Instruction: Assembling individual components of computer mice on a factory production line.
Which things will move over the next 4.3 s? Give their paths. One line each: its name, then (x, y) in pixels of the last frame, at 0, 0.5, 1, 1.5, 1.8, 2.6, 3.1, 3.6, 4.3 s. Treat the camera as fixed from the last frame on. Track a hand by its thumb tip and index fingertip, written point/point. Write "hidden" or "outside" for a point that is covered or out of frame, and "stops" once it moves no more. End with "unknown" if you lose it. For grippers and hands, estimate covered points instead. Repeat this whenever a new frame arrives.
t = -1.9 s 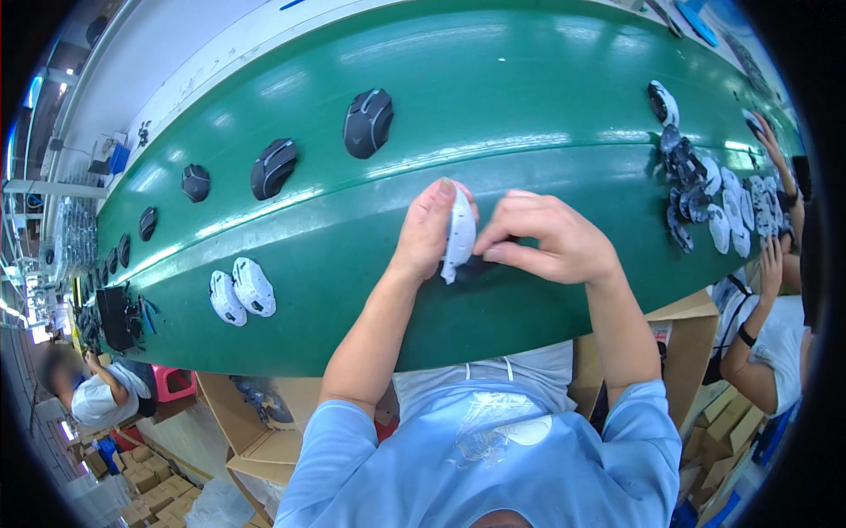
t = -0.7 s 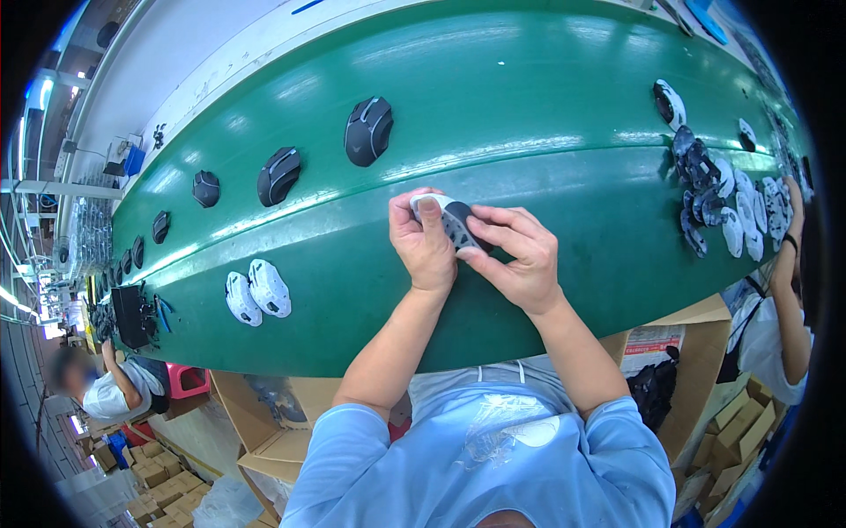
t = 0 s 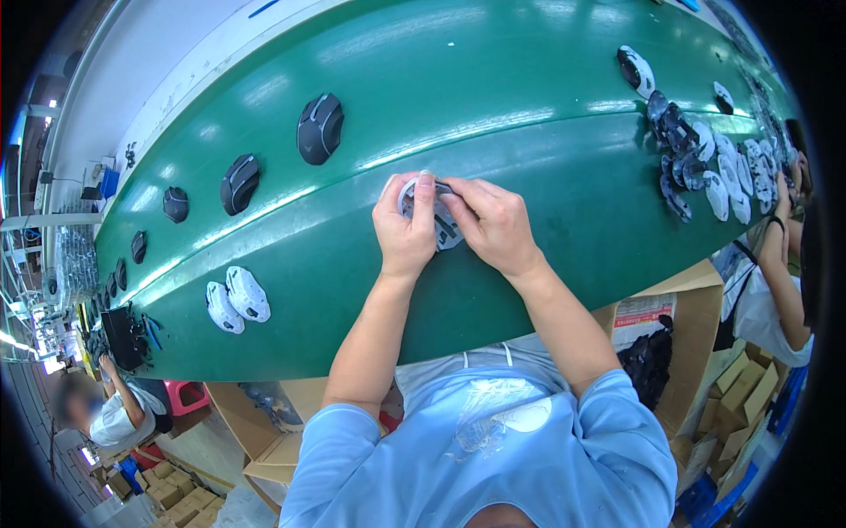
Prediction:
white mouse shell: (434, 215) (401, 198) (417, 197) (431, 197) (445, 198) (407, 202) (436, 211) (460, 215) (456, 237)
black mouse side panel: (444, 189) (423, 183) (436, 180) (445, 169) (457, 169) (431, 193) (443, 194) (481, 198) (477, 221)
left hand: (426, 175)/(432, 181) (367, 172)/(377, 166) (382, 157)/(398, 160) (394, 164)/(409, 157) (422, 185)/(426, 161) (440, 194)/(400, 177) (413, 171)/(448, 182) (454, 207)/(453, 202) (427, 228)/(435, 245)
right hand: (453, 196)/(451, 184) (439, 192)/(440, 176) (451, 197)/(451, 187) (470, 191)/(456, 178) (487, 176)/(466, 173) (448, 224)/(467, 216) (458, 247)/(470, 207) (473, 209)/(469, 167) (463, 242)/(450, 218)

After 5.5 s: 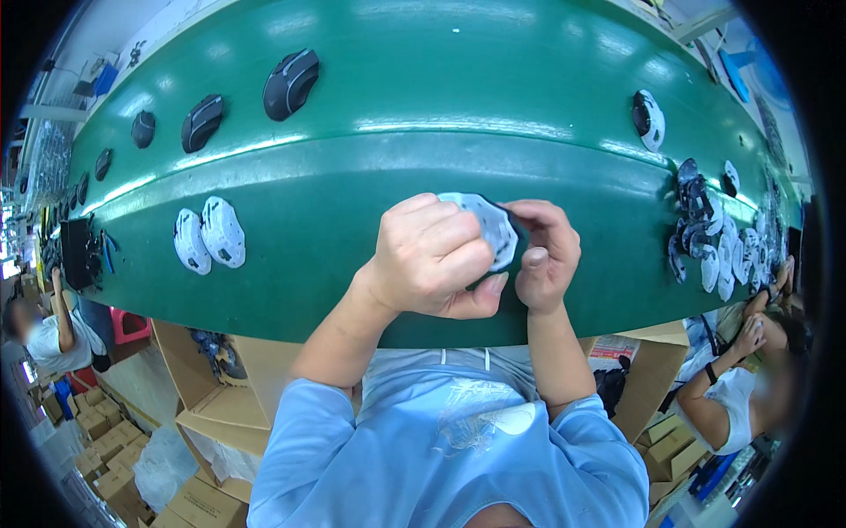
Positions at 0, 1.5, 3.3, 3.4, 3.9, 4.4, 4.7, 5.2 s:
white mouse shell: (481, 231) (465, 188) (497, 183) (506, 186) (493, 198) (482, 209) (481, 210) (473, 209)
black mouse side panel: (514, 227) (489, 166) hidden hidden hidden hidden hidden hidden
black mouse top cover: (675, 259) (675, 259) (678, 255) (675, 252) (574, 215) (496, 210) (488, 207) (481, 205)
left hand: (502, 268)/(466, 261) (429, 169)/(436, 145) (501, 155)/(511, 152) (512, 166)/(500, 140) (492, 191)/(504, 131) (492, 248)/(486, 138) (470, 175)/(502, 137) (437, 164)/(489, 136)
right hand: (521, 259)/(514, 208) (500, 196)/(507, 179) (663, 247)/(674, 244) (668, 260)/(676, 256) (555, 241)/(577, 188) (495, 236)/(500, 198) (499, 224)/(509, 181) (492, 245)/(515, 168)

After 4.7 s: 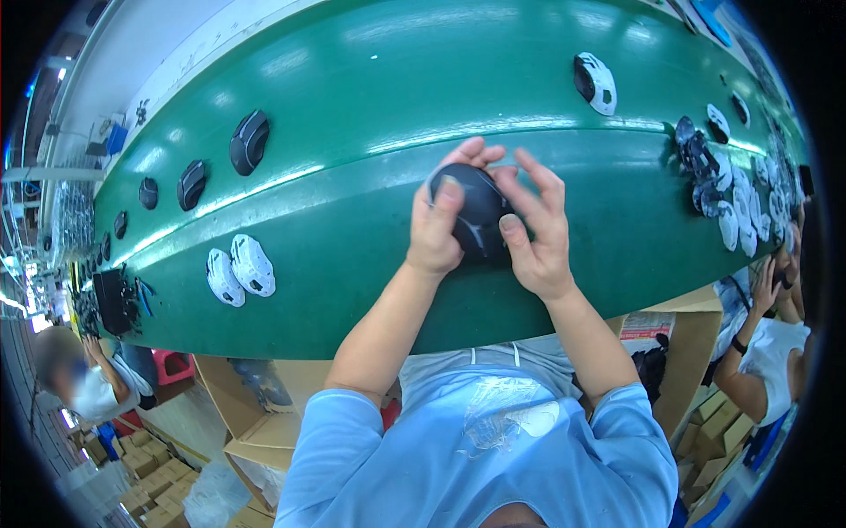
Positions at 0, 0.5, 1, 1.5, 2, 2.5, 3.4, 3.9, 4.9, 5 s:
white mouse shell: (469, 211) (464, 212) (452, 211) (459, 211) (475, 210) (487, 214) (457, 203) (472, 204) (404, 90) (403, 82)
black mouse top cover: (472, 207) (469, 206) (456, 206) (462, 206) (486, 203) (498, 209) (459, 198) (474, 200) (406, 88) (404, 79)
left hand: (446, 180)/(478, 139) (418, 176)/(464, 140) (400, 187)/(439, 143) (406, 174)/(459, 152) (453, 189)/(469, 155) (458, 215)/(480, 156) (420, 183)/(453, 151) (449, 192)/(474, 157) (362, 83)/(384, 93) (373, 100)/(373, 120)
right hand: (492, 222)/(490, 178) (486, 243)/(498, 166) (486, 242)/(481, 236) (475, 249)/(471, 230) (487, 232)/(503, 193) (492, 228)/(508, 195) (485, 220)/(490, 234) (478, 239)/(483, 215) (543, 187)/(532, 169) (554, 210)/(544, 190)

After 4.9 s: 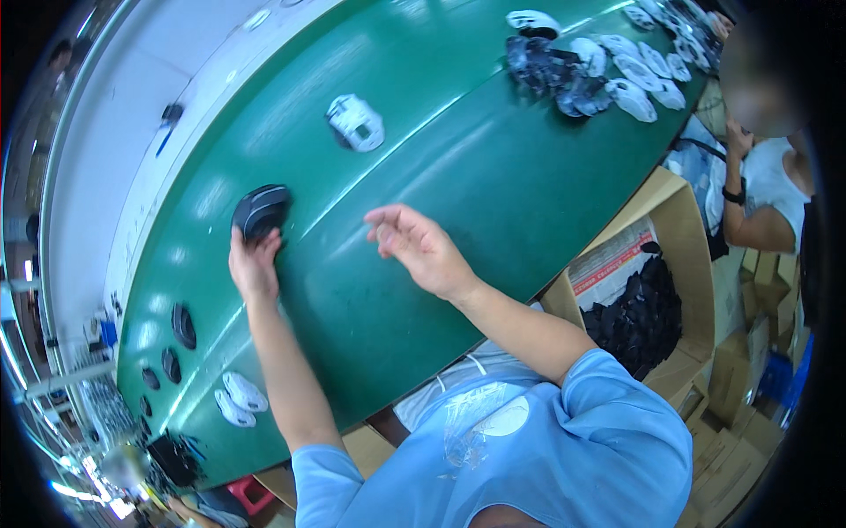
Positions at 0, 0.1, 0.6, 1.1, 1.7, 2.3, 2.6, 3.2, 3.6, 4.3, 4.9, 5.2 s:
white mouse shell: (262, 213) (261, 203) (207, 252) stops
black mouse top cover: (262, 210) (260, 200) (207, 252) stops
white mouse shell: (354, 123) (354, 123) (351, 129) (316, 148) (357, 226) (308, 250) (305, 265) (306, 272) (314, 271) (355, 270) (318, 223) (311, 217)
black mouse top cover: (583, 99) (583, 99) (583, 101) (597, 119) (392, 190) (328, 239) (321, 252) (308, 262) (315, 261) (355, 264) (306, 215) (299, 208)
left hand: (231, 229)/(252, 223) (249, 232)/(262, 244) (340, 150)/(366, 102) (356, 164)/(310, 135) (370, 220)/(370, 191) (327, 272)/(308, 204) (321, 277)/(303, 214) (279, 271)/(295, 216) (284, 269)/(298, 222) (342, 261)/(358, 246) (289, 247)/(312, 238) (277, 260)/(269, 284)
right hand: (379, 233)/(368, 220) (400, 245)/(386, 231) (598, 121)/(593, 105) (597, 121)/(596, 105) (400, 198)/(388, 161) (348, 256)/(337, 223) (351, 266)/(326, 237) (344, 288)/(336, 209) (344, 296)/(332, 211) (358, 263)/(346, 234) (483, 260)/(483, 234) (631, 261)/(639, 264)

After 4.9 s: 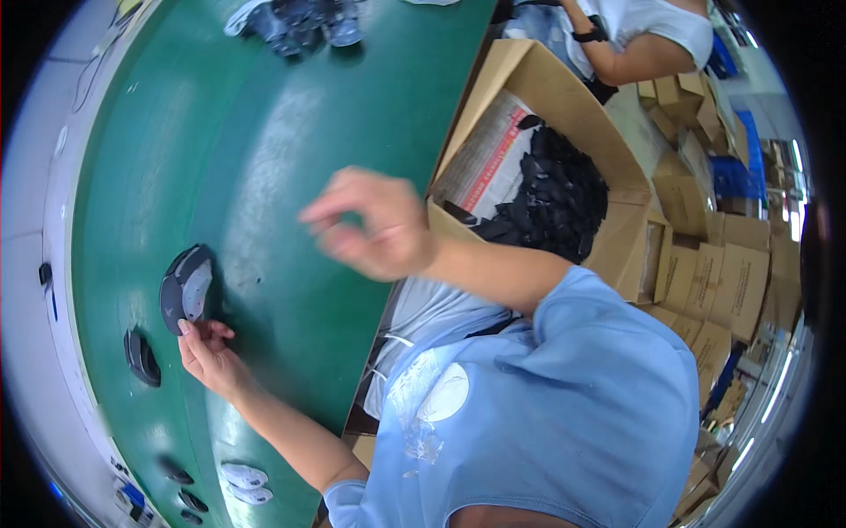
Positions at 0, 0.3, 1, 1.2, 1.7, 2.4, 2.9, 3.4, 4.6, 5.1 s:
white mouse shell: (190, 289) (182, 287) (213, 288) (240, 293) (228, 315) (206, 343) (199, 337) (197, 338) (191, 343) (198, 332)
black mouse top cover: (177, 288) (168, 286) (193, 285) (225, 296) (224, 319) (191, 349) (183, 341) (182, 337) hidden hidden
black mouse side panel: hidden (531, 144) (427, 157) (236, 305) (230, 257) (214, 330) (194, 309) (200, 321) (195, 304) (203, 291)
left hand: (180, 327)/(195, 305) (177, 346)/(187, 369) (188, 291)/(201, 271) (201, 286)/(221, 261) (281, 331)/(181, 284) (207, 321)/(190, 308) (204, 313)/(198, 299) (209, 307)/(201, 294) (185, 339)/(173, 322) (184, 325)/(178, 306)
right hand: (327, 240)/(312, 213) (521, 143)/(531, 142) (438, 144)/(412, 122) (233, 286)/(224, 280) (211, 226)/(205, 242) (193, 312)/(193, 304) (203, 321)/(179, 297) (213, 323)/(179, 311) (213, 304)/(212, 298) (228, 299)/(233, 287)

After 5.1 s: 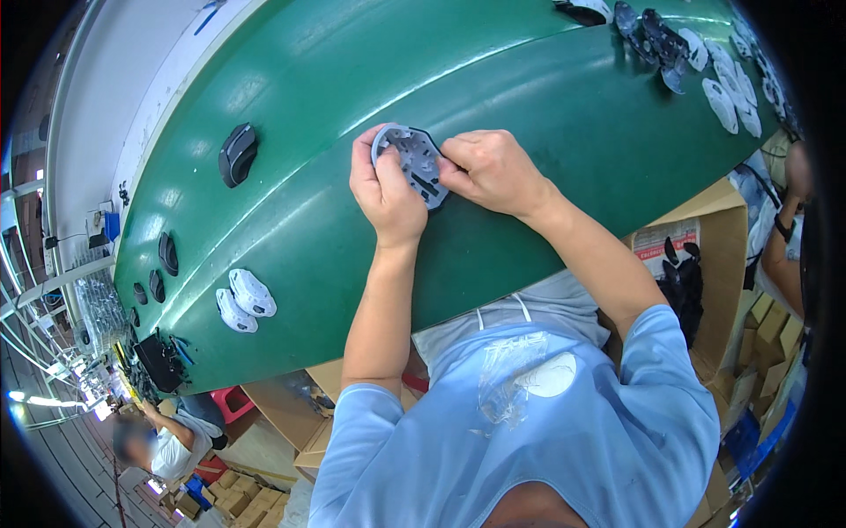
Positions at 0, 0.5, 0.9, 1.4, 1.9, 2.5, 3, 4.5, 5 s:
white mouse shell: (411, 165) (363, 84) (305, 89) stops
black mouse top cover: hidden (363, 81) (305, 89) stops
white mouse shell: (584, 9) (584, 9) (584, 9) outside (460, 152) (490, 165) (437, 171) (428, 149) (486, 125)
black mouse side panel: hidden hidden hidden hidden (658, 238) (612, 209) (472, 163) (434, 132) (481, 121)
left hand: (385, 148)/(394, 129) (370, 99)/(366, 58) (485, 15)/outside (503, 5)/outside (449, 166)/(434, 153) (422, 142)/(474, 127) (404, 157)/(427, 137) (384, 141)/(406, 130) (436, 104)/(431, 101)
right hand: (444, 165)/(454, 161) (452, 149)/(450, 138) (433, 166)/(435, 158) (432, 176)/(429, 168) (652, 245)/(661, 238) (617, 210)/(624, 185) (479, 190)/(479, 158) (454, 150)/(448, 133) (512, 157)/(513, 135)

